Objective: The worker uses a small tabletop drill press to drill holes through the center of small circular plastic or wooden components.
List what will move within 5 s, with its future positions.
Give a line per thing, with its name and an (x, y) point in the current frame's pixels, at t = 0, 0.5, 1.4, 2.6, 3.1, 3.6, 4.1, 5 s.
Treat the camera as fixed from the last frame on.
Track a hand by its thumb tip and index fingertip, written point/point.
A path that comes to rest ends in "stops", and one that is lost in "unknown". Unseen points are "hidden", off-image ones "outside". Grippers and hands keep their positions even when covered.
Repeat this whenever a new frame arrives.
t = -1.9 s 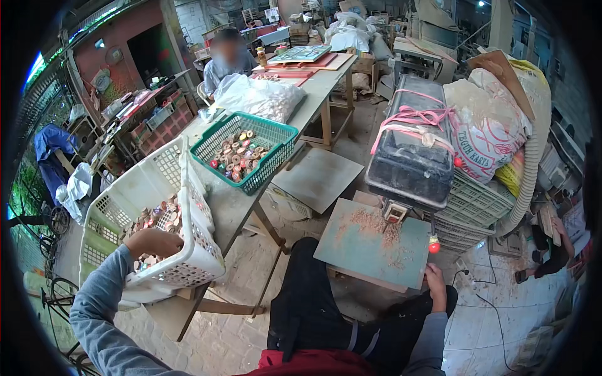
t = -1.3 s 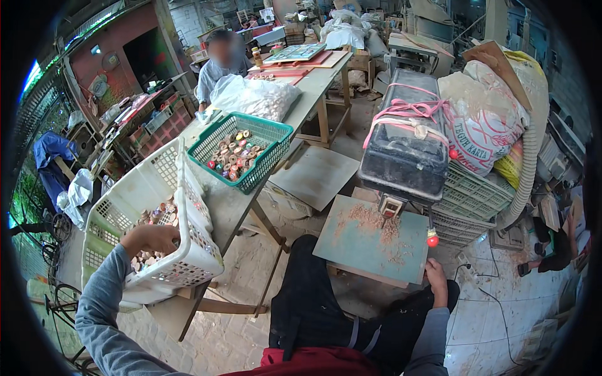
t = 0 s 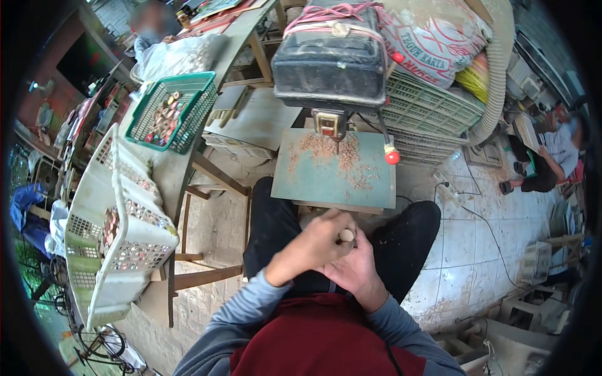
handful of small wooden discs: (345, 237) (361, 241) (424, 202) (428, 206) (434, 205) (432, 203) (428, 201) (422, 202)
small round wooden disc: hidden hidden (309, 214) (341, 190) (344, 187) (347, 183) (334, 176) (337, 161)
left hand: (348, 243)/(351, 227) (362, 249)/(365, 232) (308, 215)/(307, 207) (346, 194)/(339, 186) (381, 160)/(371, 155) (350, 189)/(346, 178) (335, 171)/(331, 173) (337, 169)/(335, 159)
right hand: (352, 225)/(327, 223) (364, 219)/(350, 213) (435, 181)/(427, 178) (434, 188)/(427, 184) (441, 191)/(435, 185) (438, 188)/(433, 186) (433, 186)/(429, 187) (425, 183)/(419, 186)

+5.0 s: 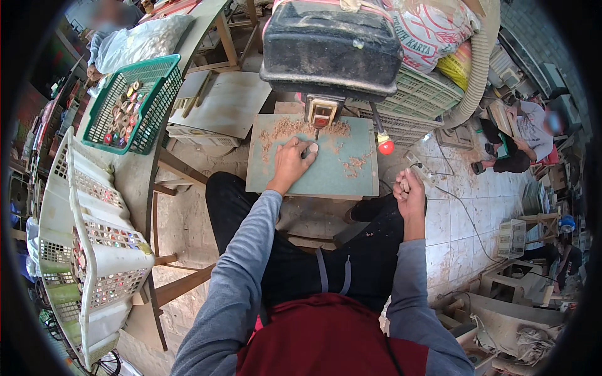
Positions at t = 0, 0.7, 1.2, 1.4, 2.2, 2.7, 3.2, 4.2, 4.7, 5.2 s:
drill press feed handle with red knobs: (383, 136) (376, 135) (370, 126) (370, 123) (368, 112) (366, 111) (386, 114) (383, 136) stops
handful of small wooden discs: (405, 188) hidden hidden hidden hidden hidden hidden (408, 181) (405, 183) (383, 193)
small round wooden disc: (313, 148) (315, 144) (315, 145) (317, 144) (315, 144) (315, 144) (316, 146) (301, 142) hidden hidden
left hand: (314, 156)/(311, 145) (317, 151)/(312, 139) (318, 150)/(312, 140) (319, 150)/(313, 140) (317, 151)/(312, 141) (317, 151)/(312, 141) (318, 150)/(312, 142) (303, 143)/(298, 141) (209, 84)/(228, 81) (364, 191)/(363, 176)
right hand: (408, 168)/(402, 171) (378, 145)/(379, 141) (365, 137)/(371, 129) (365, 133)/(372, 125) (362, 116)/(371, 107) (365, 114)/(370, 109) (367, 100)/(373, 98) (409, 163)/(402, 162) (406, 167)/(399, 164) (382, 181)/(363, 172)

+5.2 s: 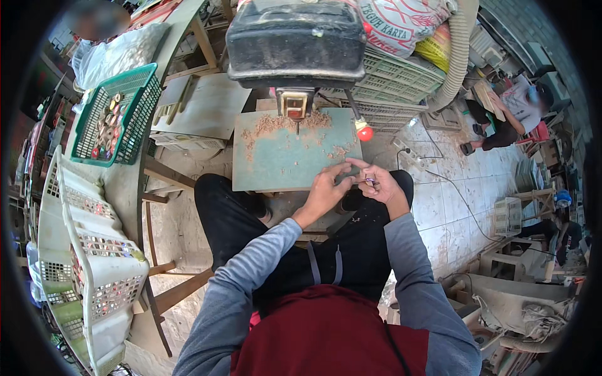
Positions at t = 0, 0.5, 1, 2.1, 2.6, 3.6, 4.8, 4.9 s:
drill press feed handle with red knobs: (360, 123) (360, 123) (360, 123) (360, 123) (350, 117) (349, 102) (347, 121) (359, 124)
handful of small wooden discs: (370, 181) (373, 182) (377, 173) (389, 164) hidden hidden (384, 154) (384, 154)
small round wooden disc: (356, 179) (335, 167) (297, 155) (297, 138) stops
left hand: (349, 180)/(348, 166) (335, 172)/(335, 163) (297, 161)/(292, 153) (300, 144)/(293, 136) (300, 145)/(296, 134) (301, 144)/(294, 135) stops
right hand: (367, 170)/(348, 162) (370, 165)/(353, 155) (376, 160)/(364, 150) (390, 133)/(373, 135) (350, 128)/(348, 130) (347, 107)/(353, 100) (360, 119)/(351, 121) (368, 124)/(355, 128)

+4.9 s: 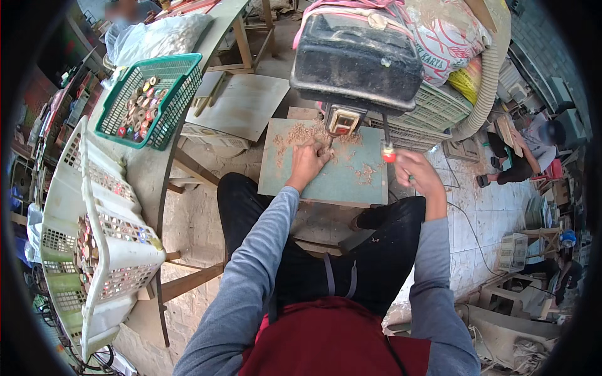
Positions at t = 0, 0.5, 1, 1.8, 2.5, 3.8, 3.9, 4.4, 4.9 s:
drill press feed handle with red knobs: (388, 147) (388, 147) (388, 147) (388, 147) (388, 147) (384, 136) (385, 131) (383, 128) (384, 123)
handful of small wooden discs: (411, 179) (413, 194) (403, 195) (388, 200) (396, 194) hidden hidden hidden hidden
small round wooden disc: hidden hidden hidden (349, 174) (329, 163) (329, 151) stops
left hand: (330, 156)/(323, 150) (257, 84)/(262, 82) (308, 155)/(316, 157) (345, 176)/(344, 172) (328, 168)/(327, 160) (330, 157)/(326, 147) stops
right hand: (400, 148)/(387, 150) (420, 170)/(410, 168) (406, 181)/(395, 178) (391, 182)/(373, 178) (399, 174)/(380, 173) (382, 145)/(382, 145) (381, 140)/(383, 139) (380, 134)/(386, 130) (380, 128)/(386, 121)

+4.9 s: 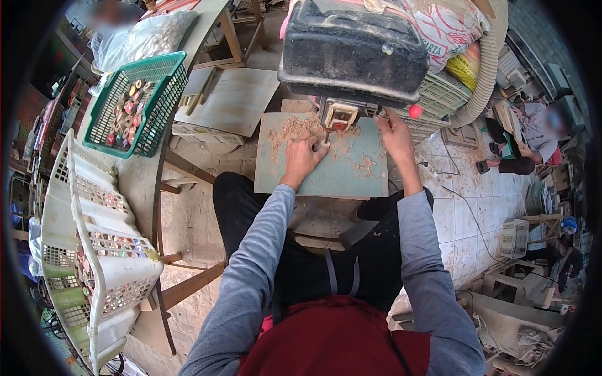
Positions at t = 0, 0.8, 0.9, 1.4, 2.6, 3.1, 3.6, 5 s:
drill press feed handle with red knobs: (382, 113) (391, 121) (397, 119) (394, 139) stops
handful of small wooden discs: hidden hidden hidden hidden (382, 191) (383, 196) (393, 191) (408, 172)
small round wooden disc: hidden hidden hidden hidden (377, 185) (370, 189) (328, 181) (321, 143)
left hand: (326, 151)/(321, 140) (327, 150)/(320, 143) (329, 149)/(322, 142) (317, 145)/(311, 141) (366, 192)/(365, 174) (365, 192)/(368, 180) (328, 182)/(329, 174) (322, 151)/(318, 139)
right hand: (378, 117)/(384, 110) (385, 92)/(389, 89) (388, 93)/(391, 90) (421, 158)/(402, 155) (381, 177)/(367, 165) (379, 175)/(364, 168) (399, 164)/(375, 162) (421, 161)/(407, 152)

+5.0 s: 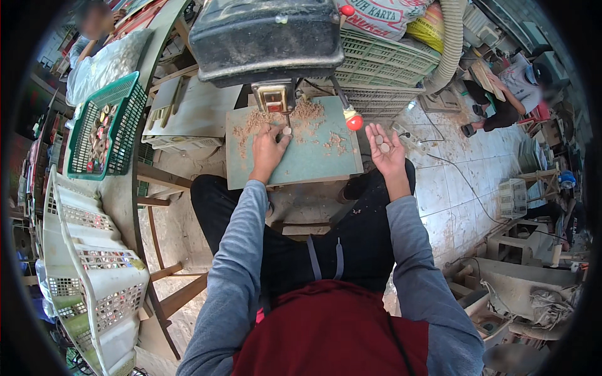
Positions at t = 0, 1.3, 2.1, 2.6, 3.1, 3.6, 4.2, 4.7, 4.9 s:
drill press feed handle with red knobs: (349, 112) (349, 112) (352, 112) (342, 95) (343, 89) (343, 82) (359, 93) (345, 110) (355, 110)
right hand: (395, 131)/(378, 125) (383, 134)/(379, 128) (355, 124)/(354, 113) (337, 105)/(343, 94) (336, 98)/(343, 87) (337, 87)/(343, 77) (344, 66)/(348, 63) (345, 118)/(342, 121) (376, 126)/(360, 130)

